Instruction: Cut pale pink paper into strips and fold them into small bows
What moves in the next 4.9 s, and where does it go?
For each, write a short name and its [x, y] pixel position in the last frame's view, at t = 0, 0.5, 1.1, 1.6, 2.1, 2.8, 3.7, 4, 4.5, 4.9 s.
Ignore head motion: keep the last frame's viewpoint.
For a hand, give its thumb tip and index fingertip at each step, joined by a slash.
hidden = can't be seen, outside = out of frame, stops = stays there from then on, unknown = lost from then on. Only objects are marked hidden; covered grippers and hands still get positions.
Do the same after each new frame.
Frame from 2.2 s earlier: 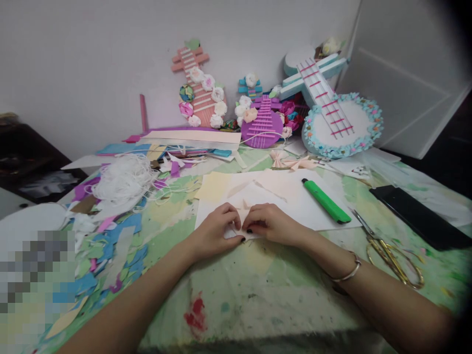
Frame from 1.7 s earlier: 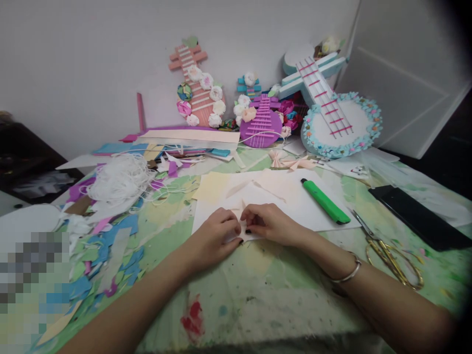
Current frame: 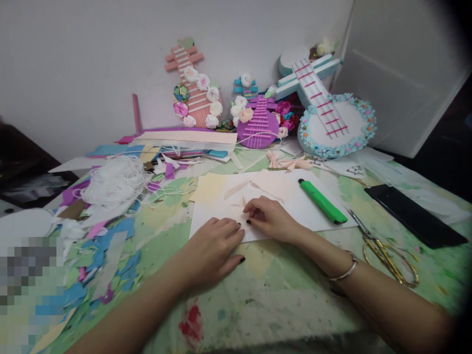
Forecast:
pale pink folded paper piece: [236, 210] [234, 210] [234, 210] [234, 210] [234, 210] [228, 210] [228, 213] [232, 210] [219, 211] [210, 206]
left hand: [243, 256]/[246, 241] [243, 255]/[247, 241] [244, 255]/[251, 239] [242, 259]/[248, 242] [242, 262]/[240, 234] [226, 259]/[232, 227] [213, 237]/[213, 225] [226, 247]/[235, 222] [219, 238]/[224, 220] [209, 224]/[212, 210]
right hand: [251, 220]/[245, 216] [262, 223]/[245, 217] [262, 223]/[246, 218] [261, 222]/[246, 218] [246, 231]/[231, 229] [245, 234]/[229, 227] [244, 235]/[230, 231] [250, 231]/[233, 226] [281, 192]/[280, 201] [278, 197]/[282, 204]

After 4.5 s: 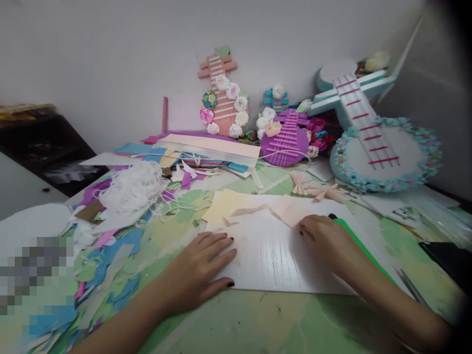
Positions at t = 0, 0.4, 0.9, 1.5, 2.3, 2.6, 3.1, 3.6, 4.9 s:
pale pink folded paper piece: [232, 239] [223, 230] [226, 238] [234, 244] [233, 243] [233, 246] [236, 242] stops
stack of pale pink paper squares: [294, 211] [298, 214] [298, 212] [301, 221] stops
left hand: [229, 278]/[238, 254] [219, 256]/[225, 237] [213, 251]/[223, 237] [226, 254]/[231, 243] [220, 256]/[222, 260] [221, 259]/[225, 262] [222, 254]/[227, 257] [220, 247]/[219, 255] [221, 245]/[217, 254]
right hand: [308, 228]/[305, 239] [303, 235]/[307, 244] [297, 239]/[284, 238] [241, 256]/[239, 258] [253, 245]/[245, 245] [251, 249]/[246, 250] [252, 247]/[249, 251] [255, 247]/[254, 252] [255, 247]/[255, 249]

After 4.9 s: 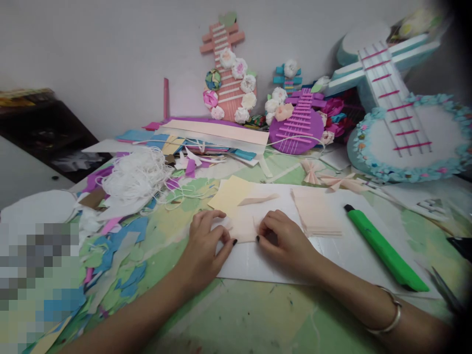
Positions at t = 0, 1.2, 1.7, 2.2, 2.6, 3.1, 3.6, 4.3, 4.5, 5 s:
pale pink folded paper piece: [243, 229] [245, 229] [244, 228] [244, 228] [244, 230] [250, 228] [248, 250] [248, 235] stops
left hand: [229, 235]/[225, 244] [237, 250]/[242, 241] [230, 252]/[242, 244] [226, 249]/[232, 247] [223, 249]/[231, 248] [237, 263]/[244, 247] [246, 281]/[246, 234] [232, 247]/[235, 249] [232, 246]/[238, 247] [230, 237]/[237, 238]
right hand: [265, 238]/[265, 240] [260, 248]/[253, 244] [258, 250]/[257, 251] [262, 247]/[267, 258] [266, 246]/[272, 263] [263, 256]/[263, 266] [278, 225]/[257, 223] [268, 233]/[264, 238] [270, 230]/[261, 234] [260, 250]/[261, 234]

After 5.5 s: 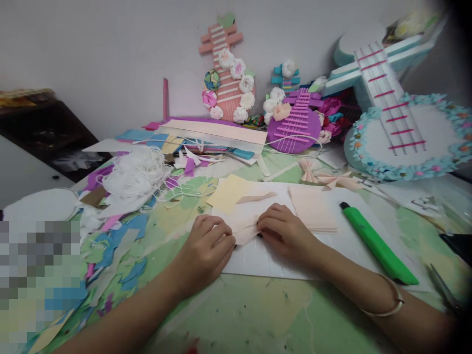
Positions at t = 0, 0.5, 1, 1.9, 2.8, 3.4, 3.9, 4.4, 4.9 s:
left hand: [233, 245]/[235, 247] [232, 241]/[231, 247] [229, 241]/[231, 248] [227, 237]/[226, 245] [232, 248]/[238, 243] [230, 257]/[243, 247] [230, 258]/[238, 254] [226, 259]/[233, 260] [237, 242]/[224, 223]
right hand: [263, 230]/[259, 235] [261, 229]/[259, 231] [260, 236]/[260, 237] [260, 228]/[262, 234] [254, 237]/[249, 241] [256, 247]/[246, 241] [264, 237]/[258, 245] [268, 234]/[258, 241] [262, 227]/[253, 213]

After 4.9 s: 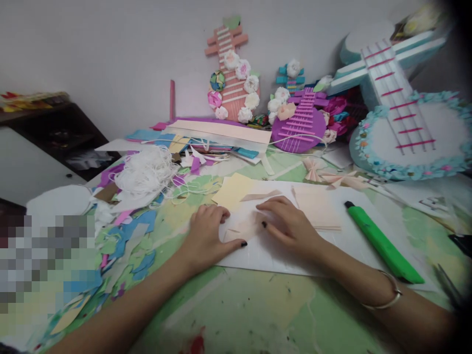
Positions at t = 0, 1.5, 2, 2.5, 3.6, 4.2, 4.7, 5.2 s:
pale pink folded paper piece: [245, 227] [247, 237] [247, 238] [247, 234] [248, 229] [245, 225] [244, 235] [246, 227]
left hand: [241, 237]/[229, 220] [245, 234]/[241, 237] [245, 238]/[243, 239] [238, 231]/[244, 227] [241, 231]/[239, 237] [237, 227]/[232, 222] [243, 241]/[240, 232] [241, 225]/[240, 220]
right hand: [266, 224]/[258, 210] [252, 237]/[247, 231] [251, 236]/[250, 236] [261, 233]/[253, 229] [259, 222]/[260, 225] [257, 224]/[254, 218] [251, 239]/[248, 241] [254, 231]/[249, 229]

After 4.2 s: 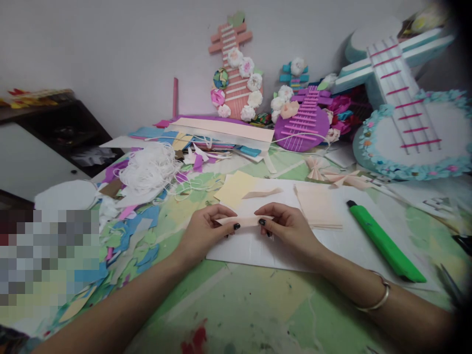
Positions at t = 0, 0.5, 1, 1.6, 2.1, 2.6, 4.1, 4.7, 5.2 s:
pale pink folded paper piece: [248, 221] [246, 231] [248, 224] [247, 233] [248, 231] [245, 228] [254, 267] [249, 258] [253, 242]
left hand: [239, 224]/[235, 218] [245, 237]/[242, 229] [243, 221]/[243, 217] [246, 228]/[244, 231] [247, 234]/[247, 229] [242, 223]/[238, 211] [255, 250]/[248, 263] [253, 247]/[251, 258] [249, 249]/[246, 259]
right hand: [259, 220]/[256, 215] [253, 235]/[250, 237] [256, 227]/[251, 225] [254, 232]/[250, 234] [255, 230]/[250, 233] [250, 235]/[251, 240] [256, 236]/[259, 236] [259, 230]/[264, 231] [253, 241]/[256, 220]

